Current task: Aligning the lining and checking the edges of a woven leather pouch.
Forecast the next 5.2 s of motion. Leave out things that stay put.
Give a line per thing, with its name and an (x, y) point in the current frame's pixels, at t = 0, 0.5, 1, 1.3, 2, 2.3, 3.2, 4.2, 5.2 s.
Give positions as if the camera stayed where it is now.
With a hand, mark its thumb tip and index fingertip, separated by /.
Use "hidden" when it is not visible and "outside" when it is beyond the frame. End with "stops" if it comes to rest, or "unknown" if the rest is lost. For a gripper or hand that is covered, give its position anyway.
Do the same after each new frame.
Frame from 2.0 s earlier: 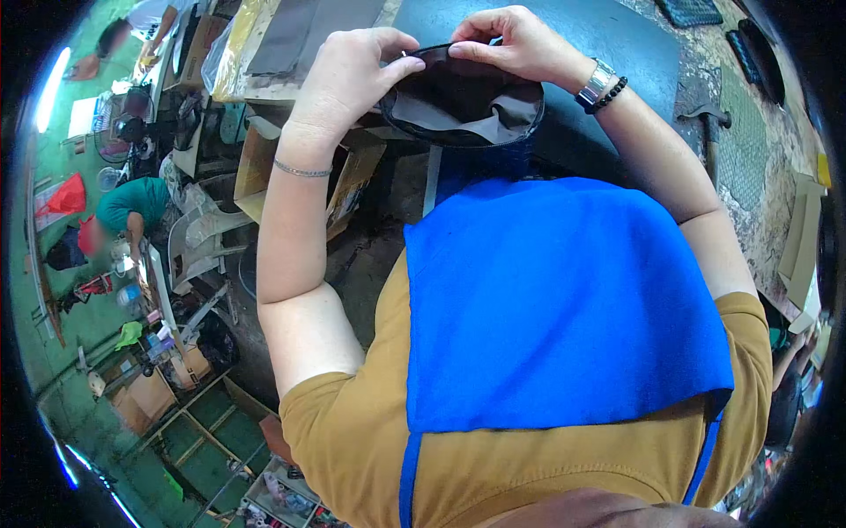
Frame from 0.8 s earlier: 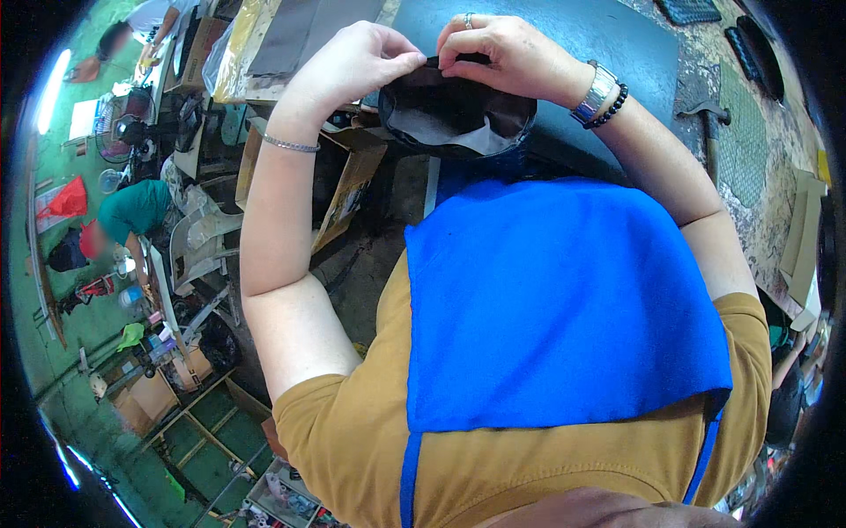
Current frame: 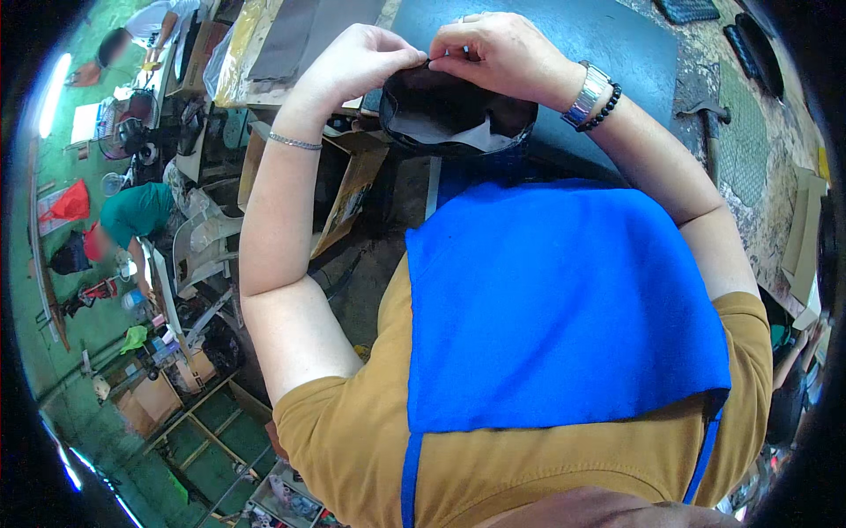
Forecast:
left hand: (424, 56)/(416, 61) (421, 50)/(415, 59) (424, 67)/(412, 67) (416, 73)/(407, 69) (424, 72)/(414, 71) (423, 69)/(417, 71) (414, 70)/(408, 69) (420, 69)/(409, 55) (428, 80)/(419, 73)
right hand: (440, 64)/(439, 53) (444, 74)/(441, 58) (461, 81)/(457, 69) (450, 83)/(451, 72) (441, 70)/(452, 65) (440, 67)/(453, 65) (442, 78)/(455, 65) (434, 71)/(438, 64) (445, 76)/(446, 68)

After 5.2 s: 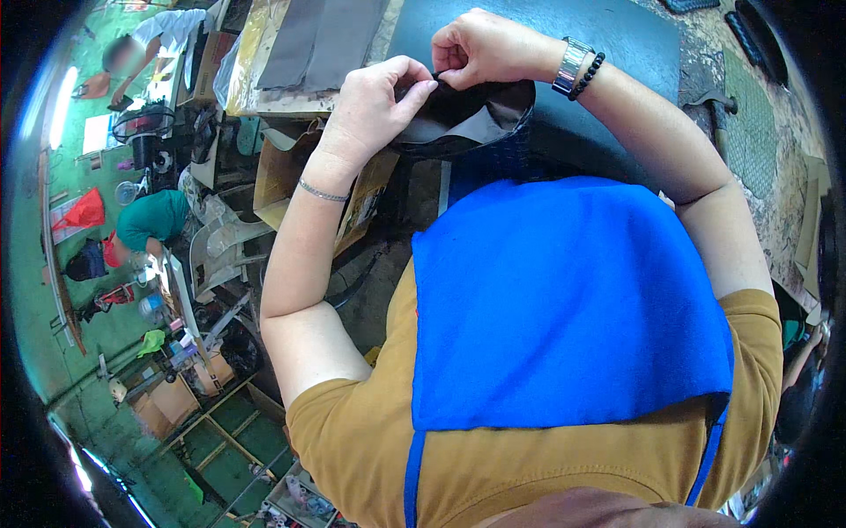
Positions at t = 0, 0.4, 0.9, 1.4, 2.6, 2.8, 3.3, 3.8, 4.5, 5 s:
black woven leather pouch with gray lining: (469, 121) (472, 121) (473, 121) (467, 123) (466, 127) (467, 127) (456, 134) stops
left hand: (431, 84)/(422, 77) (426, 83)/(421, 80) (425, 89)/(419, 86) (419, 92)/(414, 90) (423, 104)/(401, 72) (420, 100)/(406, 77) (419, 88)/(416, 90) (417, 92)/(406, 90) (417, 96)/(408, 89) (427, 104)/(412, 73)
right hand: (448, 79)/(449, 71) (453, 75)/(452, 73) (472, 73)/(466, 72) (457, 73)/(464, 73) (435, 89)/(438, 83) (439, 89)/(439, 83) (440, 92)/(438, 80) (438, 95)/(438, 85) (438, 92)/(438, 81) (436, 83)/(432, 69)

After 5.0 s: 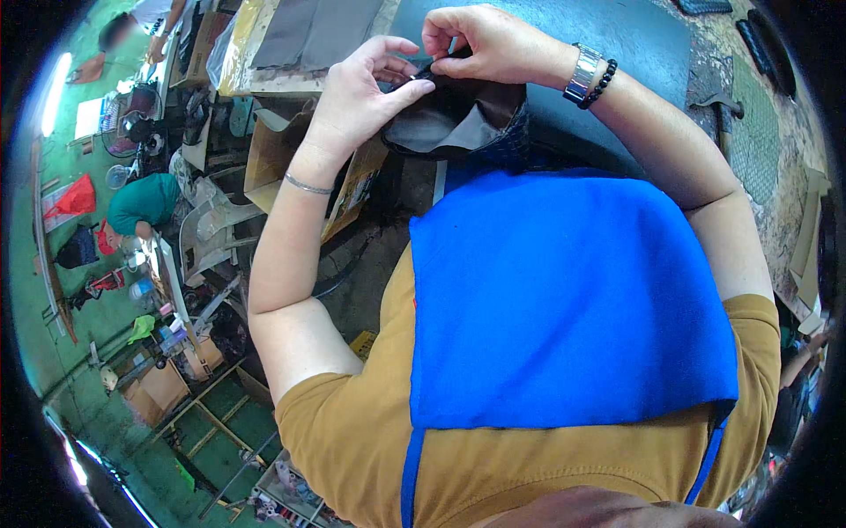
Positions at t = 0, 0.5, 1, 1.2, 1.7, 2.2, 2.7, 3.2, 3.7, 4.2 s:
left hand: (429, 86)/(415, 54) (414, 66)/(405, 46) (415, 61)/(405, 46) (421, 69)/(407, 51) (422, 69)/(404, 46) (425, 69)/(406, 46) (425, 78)/(421, 54) (422, 84)/(405, 64) (421, 66)/(407, 49) (422, 64)/(414, 50)

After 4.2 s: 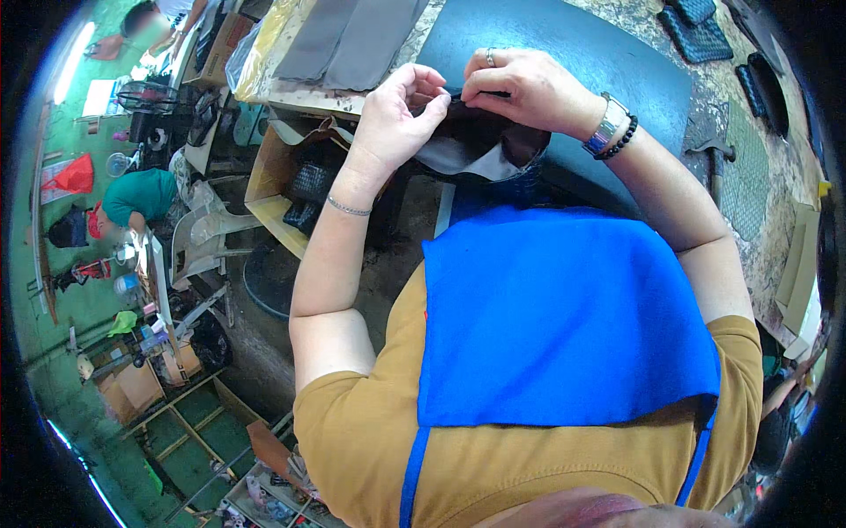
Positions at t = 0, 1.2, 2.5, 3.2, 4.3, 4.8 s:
black woven leather pouch with gray lining: (484, 147) (479, 147) (481, 143) (484, 142) (476, 129) (521, 82)
left hand: (446, 97)/(440, 82) (444, 105)/(437, 80) (445, 109)/(426, 81) (456, 107)/(430, 80) (449, 78)/(424, 51) (457, 88)/(499, 79)
right hand: (477, 102)/(471, 93) (470, 110)/(461, 90) (465, 105)/(460, 97) (466, 94)/(466, 91) (492, 80)/(496, 74) (581, 58)/(573, 65)

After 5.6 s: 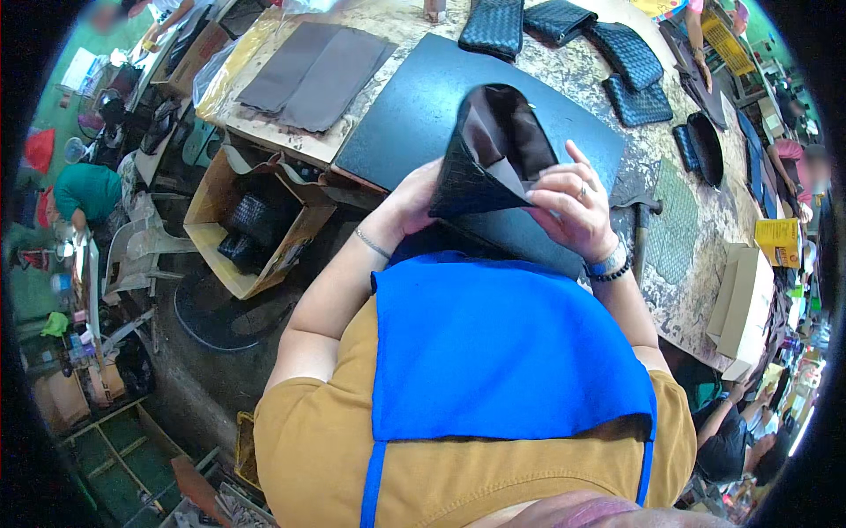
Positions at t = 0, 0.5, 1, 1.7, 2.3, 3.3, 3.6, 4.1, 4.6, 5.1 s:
black woven leather pouch with gray lining: (489, 156) (505, 195) (506, 190) (505, 195) (504, 208) (502, 205) (497, 208) stops
left hand: (453, 148)/(488, 156) (478, 171)/(479, 145) (468, 158)/(470, 141) (472, 161)/(480, 147) (484, 160)/(481, 151) (477, 158)/(477, 153) (482, 162)/(480, 158) (502, 155)/(496, 143) (489, 156)/(487, 148) (489, 160)/(487, 148)
right hand: (527, 207)/(526, 192) (491, 221)/(501, 189) (511, 176)/(520, 166) (513, 144)/(521, 137) (507, 153)/(515, 151) (513, 160)/(521, 154) (508, 160)/(518, 156) (506, 157)/(515, 154) (529, 165)/(540, 161) (522, 157)/(527, 154)

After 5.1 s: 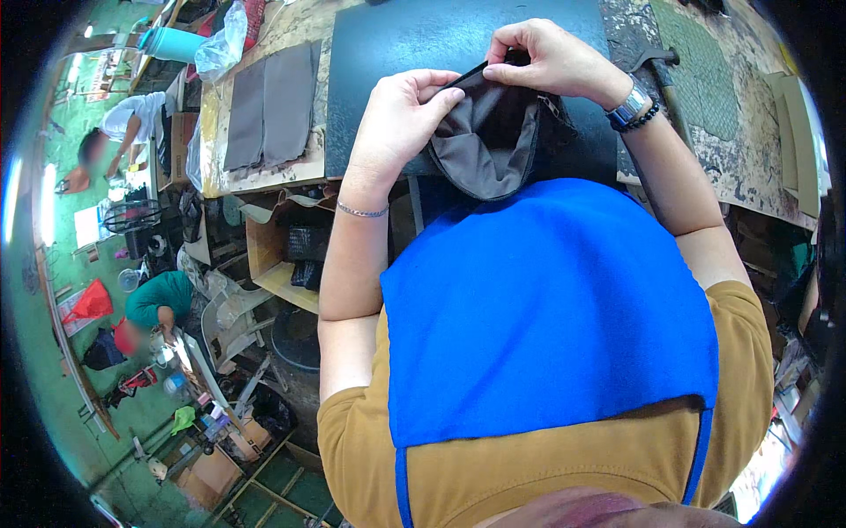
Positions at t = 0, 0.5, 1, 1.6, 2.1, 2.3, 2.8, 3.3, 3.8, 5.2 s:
left hand: (458, 93)/(454, 80) (468, 77)/(463, 57) (460, 78)/(459, 46) (475, 79)/(472, 48) (469, 62)/(466, 34) (462, 62)/(455, 31) (459, 72)/(452, 40) (459, 76)/(451, 42) (459, 75)/(450, 42) (477, 67)/(463, 33)
right hand: (488, 73)/(496, 65) (489, 77)/(500, 70) (503, 65)/(511, 54) (504, 64)/(517, 63) (512, 92)/(522, 74) (511, 84)/(519, 63) (502, 88)/(504, 73) (500, 91)/(497, 79) (497, 71)/(501, 54) (504, 66)/(511, 53)

